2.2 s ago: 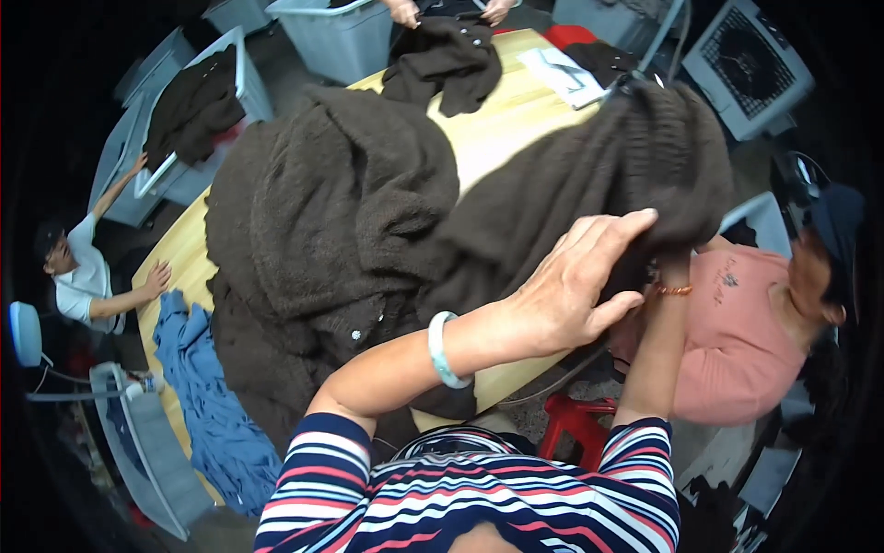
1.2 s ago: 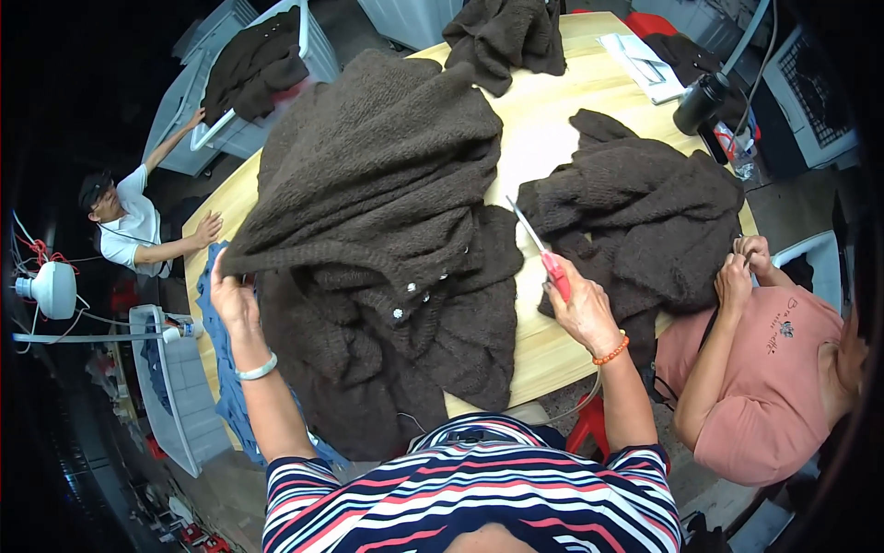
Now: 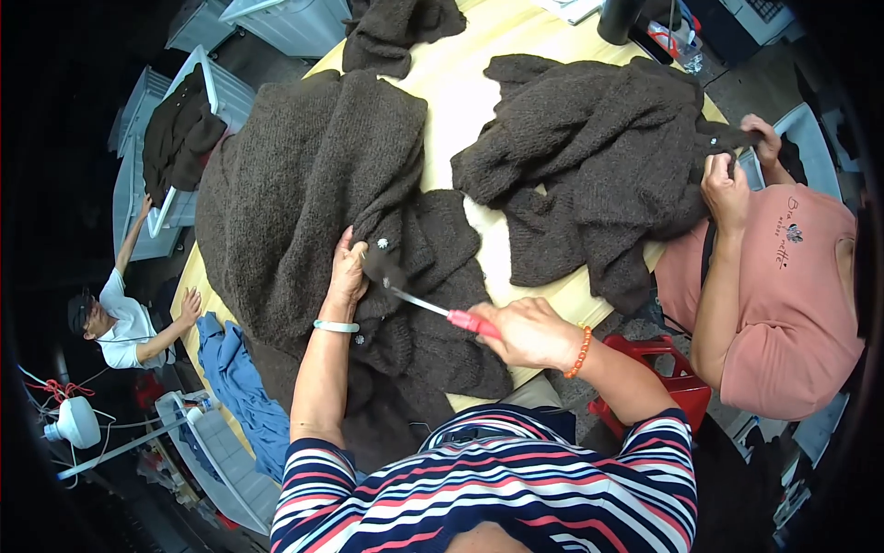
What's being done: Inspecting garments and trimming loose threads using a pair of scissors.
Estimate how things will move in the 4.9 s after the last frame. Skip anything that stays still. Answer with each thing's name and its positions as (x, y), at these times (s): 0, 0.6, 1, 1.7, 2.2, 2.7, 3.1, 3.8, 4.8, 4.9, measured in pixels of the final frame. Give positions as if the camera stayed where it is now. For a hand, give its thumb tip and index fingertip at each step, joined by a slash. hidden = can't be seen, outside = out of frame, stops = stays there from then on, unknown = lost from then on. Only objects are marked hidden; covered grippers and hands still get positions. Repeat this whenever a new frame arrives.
red-handled thread trimming tool: (453, 317) (439, 319) (474, 289) (458, 270) (460, 285) (471, 309) (466, 329) (466, 257) (512, 214) (523, 222)
dark brown knit cardigan: (315, 194) (321, 189) (330, 182) (332, 175) (321, 184) (318, 194) (317, 204) (189, 318) (408, 200) (414, 194)
left hand: (366, 242)/(360, 222) (377, 240)/(374, 226) (386, 236)/(381, 196) (374, 221)/(371, 217) (385, 236)/(382, 225) (385, 245)/(387, 234) (386, 244)/(389, 232) (305, 319)/(274, 316) (494, 275)/(479, 227) (483, 272)/(473, 229)
right hand: (488, 329)/(478, 303) (474, 333)/(469, 311) (501, 311)/(495, 289) (483, 297)/(480, 273) (490, 312)/(493, 298) (499, 325)/(501, 309) (498, 345)/(497, 325) (480, 293)/(469, 258) (513, 244)/(520, 231) (524, 253)/(530, 237)

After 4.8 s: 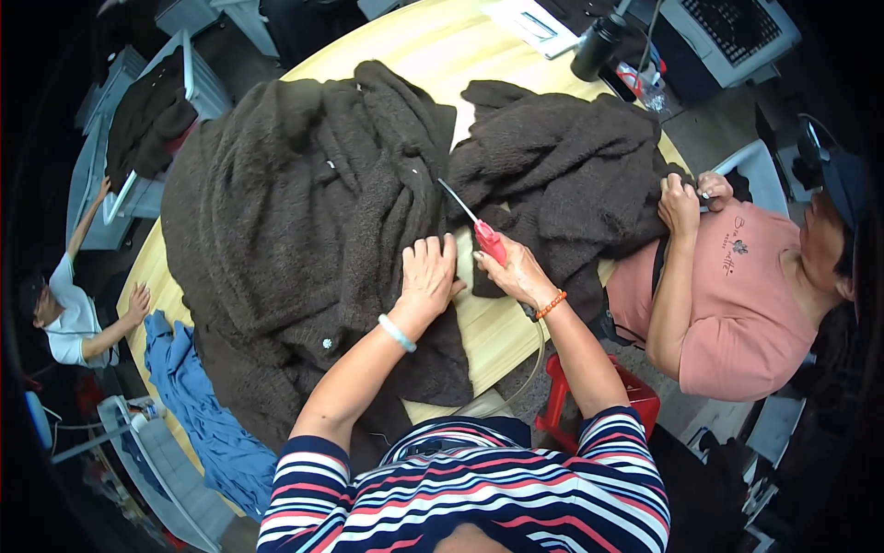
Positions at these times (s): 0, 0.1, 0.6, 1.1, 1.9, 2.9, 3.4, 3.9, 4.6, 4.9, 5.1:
red-handled thread trimming tool: (479, 227) (489, 235) (466, 303) (437, 318) (483, 274) (490, 260) (467, 246) (449, 245) (459, 289) (470, 300) (445, 324)
dark brown knit cardigan: (394, 200) (391, 199) (379, 199) (384, 204) (380, 190) (378, 186) (373, 183) (372, 187) (385, 199) (388, 204) (380, 208)
left hand: (457, 285)/(446, 238) (444, 283)/(437, 241) (370, 250)/(369, 236) (375, 253)/(372, 237) (412, 229)/(405, 220) (424, 198)/(407, 161) (401, 200)/(399, 194) (397, 214)/(399, 204) (393, 225)/(393, 223) (358, 243)/(358, 239) (350, 235)/(342, 230)
right hand: (479, 254)/(485, 243) (489, 264)/(494, 250) (483, 324)/(484, 304) (464, 333)/(465, 316) (494, 300)/(498, 283) (505, 285)/(508, 269) (486, 265)/(490, 252) (473, 266)/(479, 256) (474, 324)/(481, 311) (479, 334)/(486, 319) (471, 346)/(475, 329)

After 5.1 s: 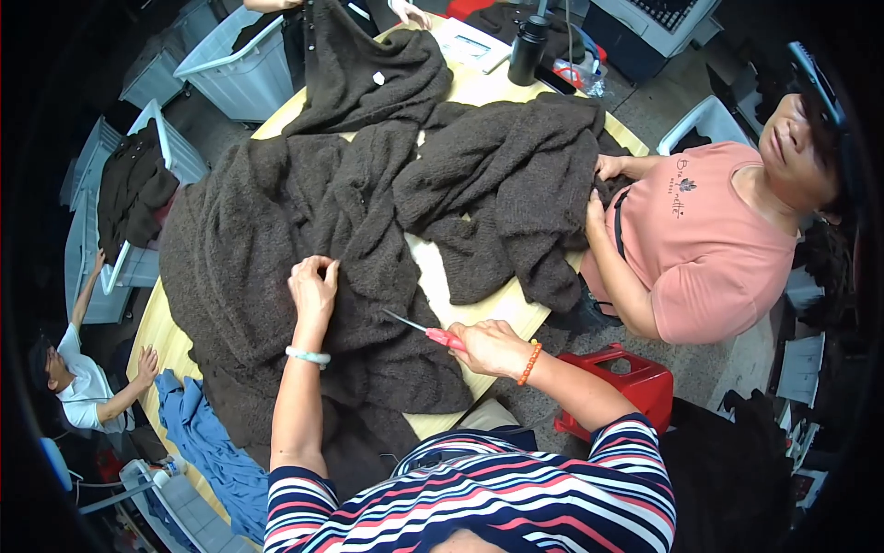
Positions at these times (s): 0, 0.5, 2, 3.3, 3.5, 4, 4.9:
red-handled thread trimming tool: (431, 333) (419, 342) (458, 274) (356, 337) (354, 342) (351, 353) (408, 326)
dark brown knit cardigan: (359, 242) (376, 220) (504, 163) stops
dark brown knit cardigan: (232, 256) (232, 256) (269, 264) (283, 239) (294, 244) (312, 238) (320, 235)
left hand: (334, 268)/(327, 265) (367, 238)/(364, 233) (366, 285)/(368, 266) (283, 318)/(284, 309) (278, 331)/(278, 323) (295, 317)/(292, 311) (338, 294)/(319, 280)
right hand: (458, 349)/(460, 334) (445, 355)/(449, 346) (466, 300)/(465, 269) (385, 351)/(375, 327) (384, 356)/(377, 335) (387, 359)/(379, 339) (431, 343)/(427, 325)

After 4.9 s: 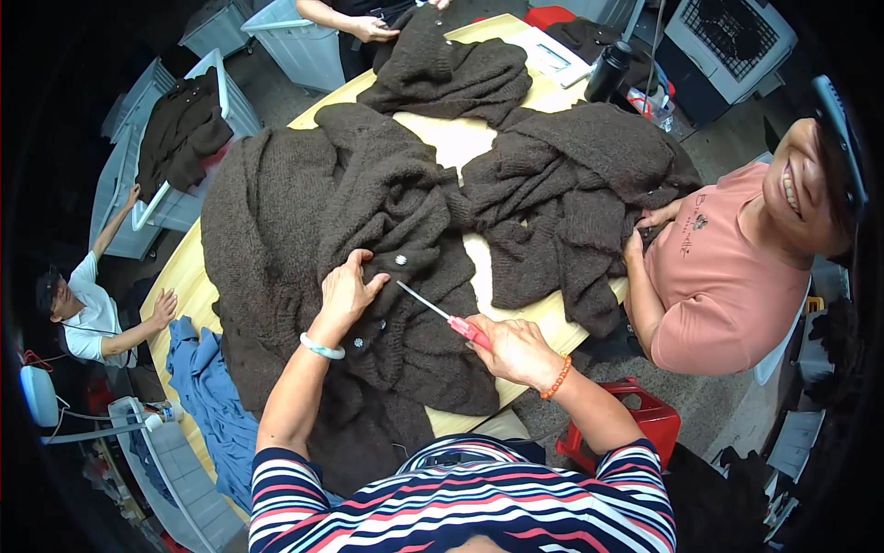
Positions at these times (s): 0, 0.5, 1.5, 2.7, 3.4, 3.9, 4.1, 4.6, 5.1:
red-handled thread trimming tool: (453, 322) (457, 312) (501, 320) (482, 309) (469, 326) (500, 278) (484, 280) (494, 301) (479, 323)
dark brown knit cardigan: (373, 214) (372, 213) (382, 218) (382, 215) (381, 217) (406, 229) (409, 248) (409, 250) (410, 242)
left hand: (383, 277)/(365, 260) (404, 264)/(392, 260) (420, 274)/(424, 253) (418, 280)/(426, 270) (396, 297)/(395, 285) (455, 400)/(465, 388) (456, 425)/(462, 411) (410, 256)/(406, 251) (405, 277)/(401, 275)
right hand: (474, 344)/(472, 325) (475, 337)/(474, 317) (509, 344)/(515, 330) (498, 334)/(502, 324) (487, 347)/(490, 331) (503, 303)/(509, 291) (494, 305)/(503, 293) (501, 328)/(512, 315) (493, 351)/(498, 336)

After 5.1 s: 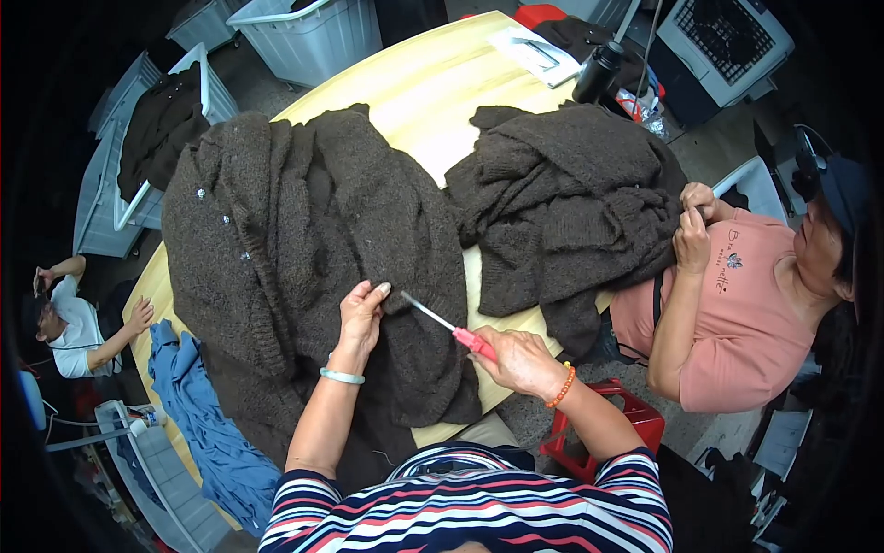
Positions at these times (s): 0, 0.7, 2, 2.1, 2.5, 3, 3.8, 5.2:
red-handled thread trimming tool: (459, 333) (445, 319) (427, 266) (415, 261) (413, 256) (459, 326) hidden (331, 326)
dark brown knit cardigan: (387, 249) (384, 244) (379, 224) (375, 224) (378, 231) (377, 244) (495, 255) (502, 208)
dark brown knit cardigan: (228, 235) (228, 235) (228, 235) (228, 235) (228, 235) (228, 235) (228, 235) (233, 255)
left hand: (383, 284)/(379, 281) (371, 251)/(371, 248) (352, 210)/(347, 199) (351, 217)/(347, 207) (359, 228)/(357, 223) (379, 256)/(378, 254) (501, 364)/(511, 347) (264, 280)/(248, 264)
right hand: (472, 363)/(478, 347) (460, 343)/(464, 326) (444, 292)/(451, 278) (433, 290)/(441, 276) (433, 284)/(443, 272) (480, 346)/(485, 333) (489, 299)/(481, 278) (355, 353)/(339, 318)

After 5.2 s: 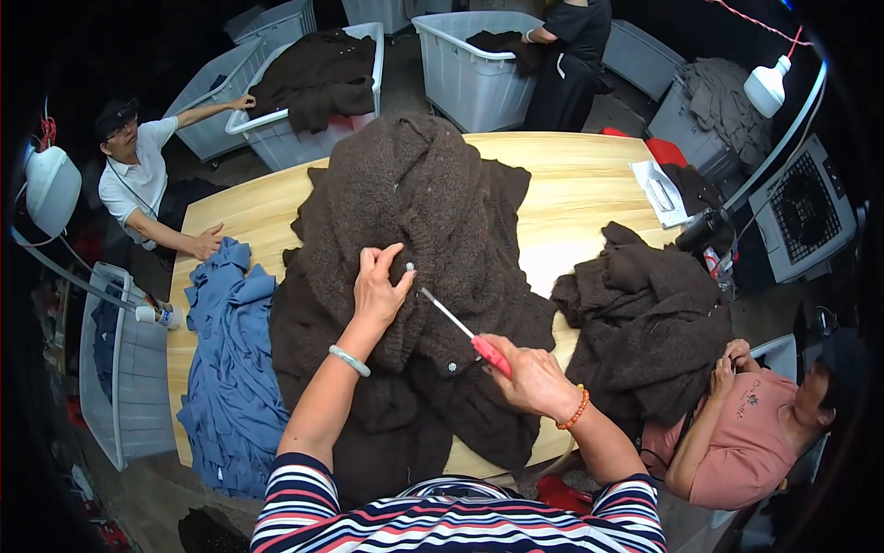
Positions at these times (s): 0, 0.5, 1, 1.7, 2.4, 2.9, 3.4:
red-handled thread trimming tool: (477, 341) (455, 346) (464, 321) (457, 309) (453, 260) (454, 259) (463, 353)
left hand: (405, 272)/(400, 250) (387, 276)/(385, 270) (397, 240)/(385, 219) (379, 221)/(365, 222) (391, 196)/(383, 191) (382, 208)/(374, 196) (399, 298)/(395, 295)
right hand: (488, 371)/(486, 338) (471, 372)/(469, 343) (476, 349)/(475, 322) (467, 341)/(469, 320) (461, 288)/(468, 272) (467, 291)/(471, 275) (484, 374)/(487, 356)

